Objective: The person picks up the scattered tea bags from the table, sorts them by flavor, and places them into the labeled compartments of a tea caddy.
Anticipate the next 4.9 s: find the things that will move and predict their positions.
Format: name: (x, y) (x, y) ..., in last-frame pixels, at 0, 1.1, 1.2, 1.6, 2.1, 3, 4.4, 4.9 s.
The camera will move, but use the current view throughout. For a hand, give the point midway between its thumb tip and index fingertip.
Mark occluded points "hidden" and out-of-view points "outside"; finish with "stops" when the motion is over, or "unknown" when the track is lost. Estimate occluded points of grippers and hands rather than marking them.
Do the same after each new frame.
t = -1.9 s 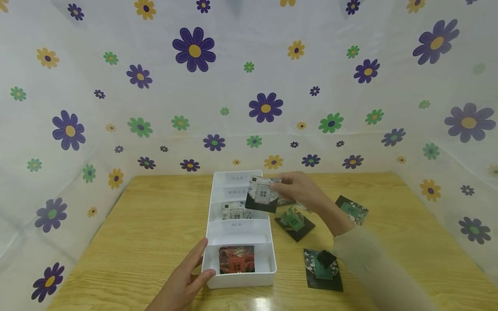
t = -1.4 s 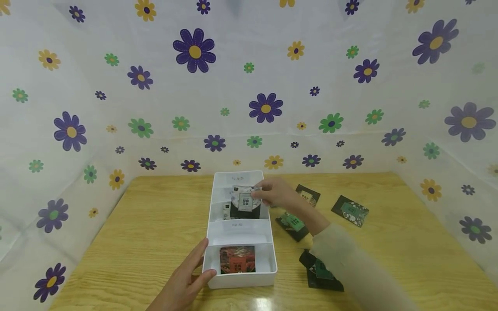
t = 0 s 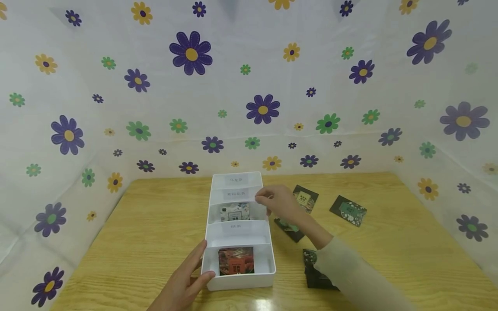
dark teal tea bag: (348, 211) (348, 211) (348, 211) (348, 211) (348, 211) (347, 209) (337, 199) (330, 199)
right hand: (257, 198) (320, 188) (325, 189) (346, 190) (358, 199) (353, 210) (343, 201) (342, 193)

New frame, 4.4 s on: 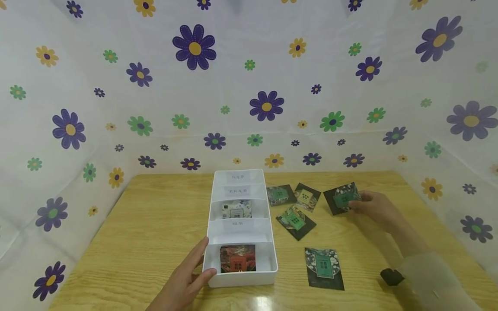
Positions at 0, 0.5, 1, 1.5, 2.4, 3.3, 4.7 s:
dark teal tea bag: (342, 199) (337, 200) (330, 197) (307, 185) (254, 176) (243, 193) (240, 193)
right hand: (346, 200) (345, 192) (337, 185) (316, 174) (266, 166) (252, 188) (262, 181)

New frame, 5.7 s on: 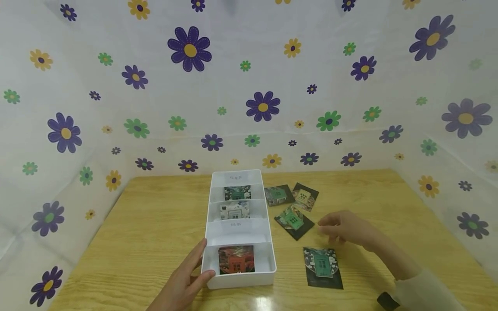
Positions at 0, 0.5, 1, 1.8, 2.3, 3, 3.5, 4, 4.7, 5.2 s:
dark teal tea bag: (322, 268) (322, 268) (323, 268) (322, 269) (321, 270) (320, 227) (301, 193) (280, 177) (260, 173) (247, 180)
right hand: (318, 225) (333, 244) (327, 253) (324, 253) (325, 253) (328, 209) (313, 182) (295, 168) (274, 165) (259, 168)

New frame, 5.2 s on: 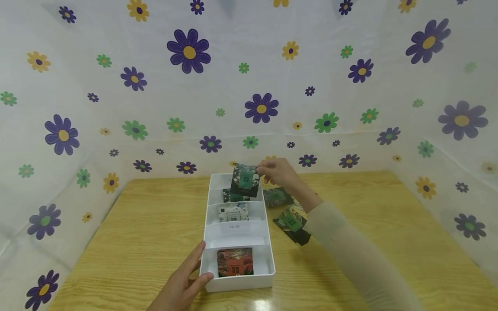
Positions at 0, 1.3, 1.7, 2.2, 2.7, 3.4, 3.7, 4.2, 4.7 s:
dark teal tea bag: (246, 181) (237, 193) stops
right hand: (258, 169) (248, 186) (247, 188) (249, 189) (257, 182) (291, 178) (293, 180) (287, 182) (280, 192)

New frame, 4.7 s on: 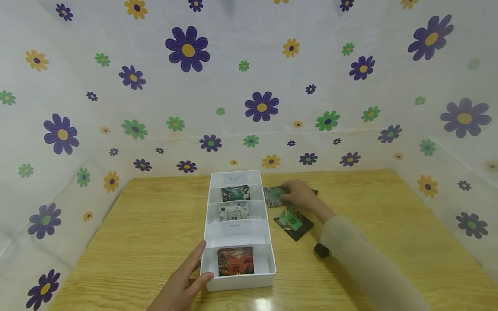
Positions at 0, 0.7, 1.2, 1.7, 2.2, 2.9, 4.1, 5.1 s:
green and gray tea bag: (277, 196) (281, 200) (284, 198) (285, 193) (288, 189) (285, 206) (245, 217) (237, 231)
right hand: (281, 191) (285, 194) (294, 194) (295, 188) (296, 185) (294, 196) (255, 200) (248, 217)

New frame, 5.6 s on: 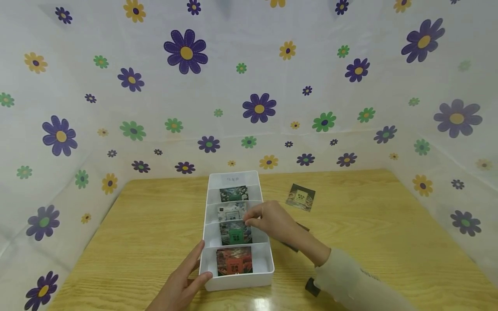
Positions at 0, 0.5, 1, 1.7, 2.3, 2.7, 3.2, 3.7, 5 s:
green and orange tea bag: (295, 238) (295, 238) (295, 238) (295, 238) (295, 238) (295, 238) (295, 238) (286, 233) (285, 227)
right hand: (245, 221) (246, 222) (254, 207) (296, 190) (299, 212) (297, 215) (293, 223) (295, 230) (296, 225)

